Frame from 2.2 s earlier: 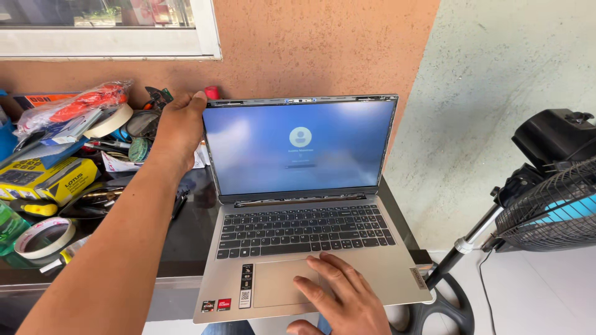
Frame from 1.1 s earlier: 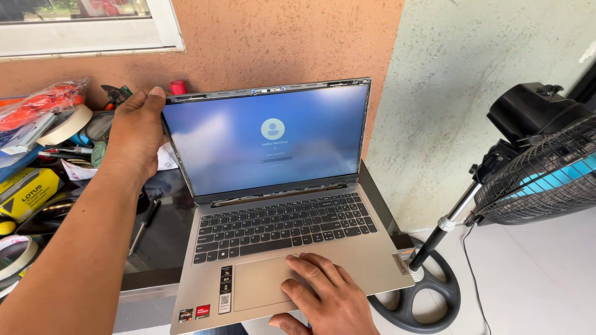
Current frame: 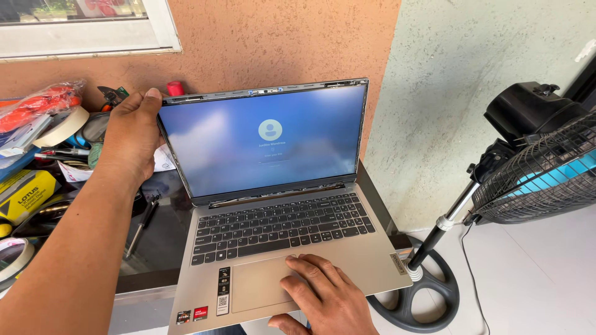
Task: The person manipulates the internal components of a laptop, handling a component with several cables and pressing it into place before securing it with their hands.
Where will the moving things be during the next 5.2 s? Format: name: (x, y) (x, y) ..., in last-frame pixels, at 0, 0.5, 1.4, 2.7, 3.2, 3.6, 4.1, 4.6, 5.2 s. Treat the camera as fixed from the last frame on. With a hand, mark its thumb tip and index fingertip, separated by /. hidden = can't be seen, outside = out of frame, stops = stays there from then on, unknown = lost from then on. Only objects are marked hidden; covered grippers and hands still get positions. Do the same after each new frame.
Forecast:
silver laptop: (277, 208) (277, 208) (278, 209) (278, 210) (279, 211) (278, 215) (275, 241) (278, 247) (284, 250)
left hand: (155, 90)/(156, 108) (154, 90)/(152, 110) (154, 91)/(159, 107) (154, 90)/(158, 109) (153, 91)/(158, 108) (138, 129)/(155, 137) (136, 229)/(157, 222) (143, 295)/(167, 276) outside/(190, 310)
right hand: (268, 321)/(288, 287) (267, 321)/(288, 289) (267, 322)/(285, 285) (267, 320)/(291, 298) (269, 321)/(282, 283) (365, 224)/(370, 194) (406, 191)/(395, 174) (412, 247)/(400, 223) (407, 286)/(397, 258)

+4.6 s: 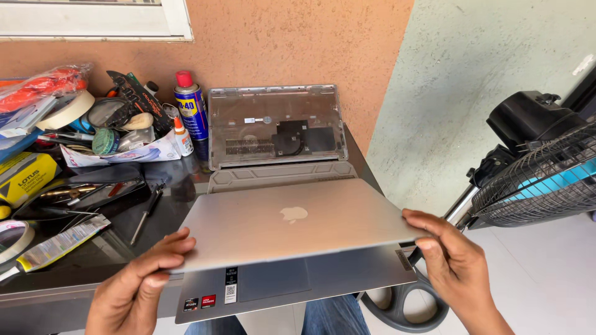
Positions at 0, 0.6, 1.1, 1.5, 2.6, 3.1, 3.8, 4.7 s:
silver laptop: (293, 237) (294, 242) (291, 240) (287, 210) (289, 198) stops
left hand: (160, 278)/(183, 261) (184, 327)/(200, 298) (155, 247)/(176, 229) (158, 109)/(173, 124) (170, 76)/(166, 102) (171, 76)/(165, 102) (170, 76)/(172, 102) (171, 76)/(176, 102)
right hand: (423, 242)/(410, 220) (413, 282)/(404, 254) (423, 215)/(408, 195) (408, 156)/(408, 137) (286, 305)/(294, 277) (288, 305)/(294, 270) (299, 303)/(310, 272) (314, 282)/(315, 270)

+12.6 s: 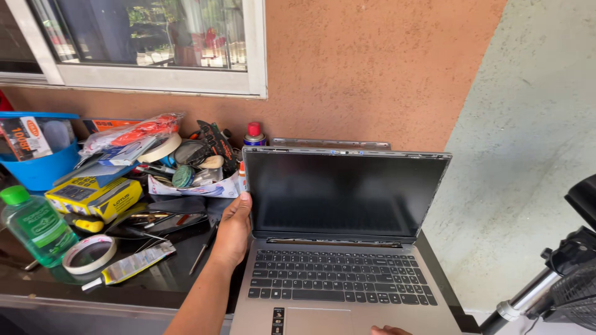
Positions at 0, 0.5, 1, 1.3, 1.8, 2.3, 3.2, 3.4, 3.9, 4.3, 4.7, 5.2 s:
silver laptop: (339, 253) (333, 258) (337, 266) (337, 279) (344, 300) (344, 306) (342, 307) (341, 304) (337, 305) (339, 229) (336, 200) (338, 192)
left hand: (247, 191)/(259, 187) (243, 196)/(252, 196) (238, 209)/(251, 207) (234, 229)/(242, 245) (228, 263)/(251, 260) (236, 271)/(250, 276) (236, 274)/(250, 278) (236, 273)/(249, 279) (182, 324)/(211, 319) (259, 281)/(277, 282) (317, 263)/(321, 265) unknown

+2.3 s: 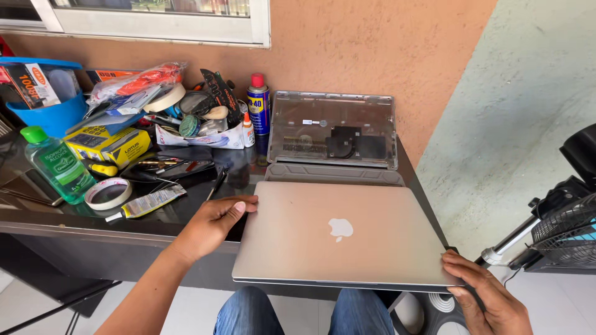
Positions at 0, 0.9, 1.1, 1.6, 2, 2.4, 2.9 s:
silver laptop: (341, 233) (339, 233) (339, 234) (335, 230) (338, 162) (337, 140) (339, 133)
left hand: (243, 205)/(256, 211) (244, 206)/(256, 212) (244, 205)/(255, 213) (198, 242)/(223, 241) (265, 215)/(281, 217) (318, 201)/(322, 204) unknown
right hand: (454, 288)/(444, 269) (440, 291)/(443, 276) (347, 299)/(356, 267) (327, 261)/(313, 241) (319, 166)/(337, 160) (318, 109)/(325, 103) (316, 102)/(327, 96)

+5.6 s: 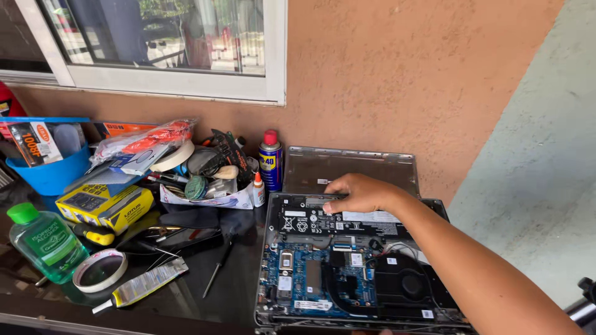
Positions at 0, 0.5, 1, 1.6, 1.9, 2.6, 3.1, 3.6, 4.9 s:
silver laptop: (354, 265) (353, 271) (357, 275) (357, 273) (360, 276) (363, 277) (361, 279) stops
right hand: (326, 208)/(323, 198) (328, 219)/(323, 211) (330, 222)/(329, 217) (330, 219)/(332, 216) (344, 210)/(346, 204) (456, 276)/(451, 277) (456, 280)/(450, 279) (454, 281)/(450, 277) (454, 286)/(454, 275)

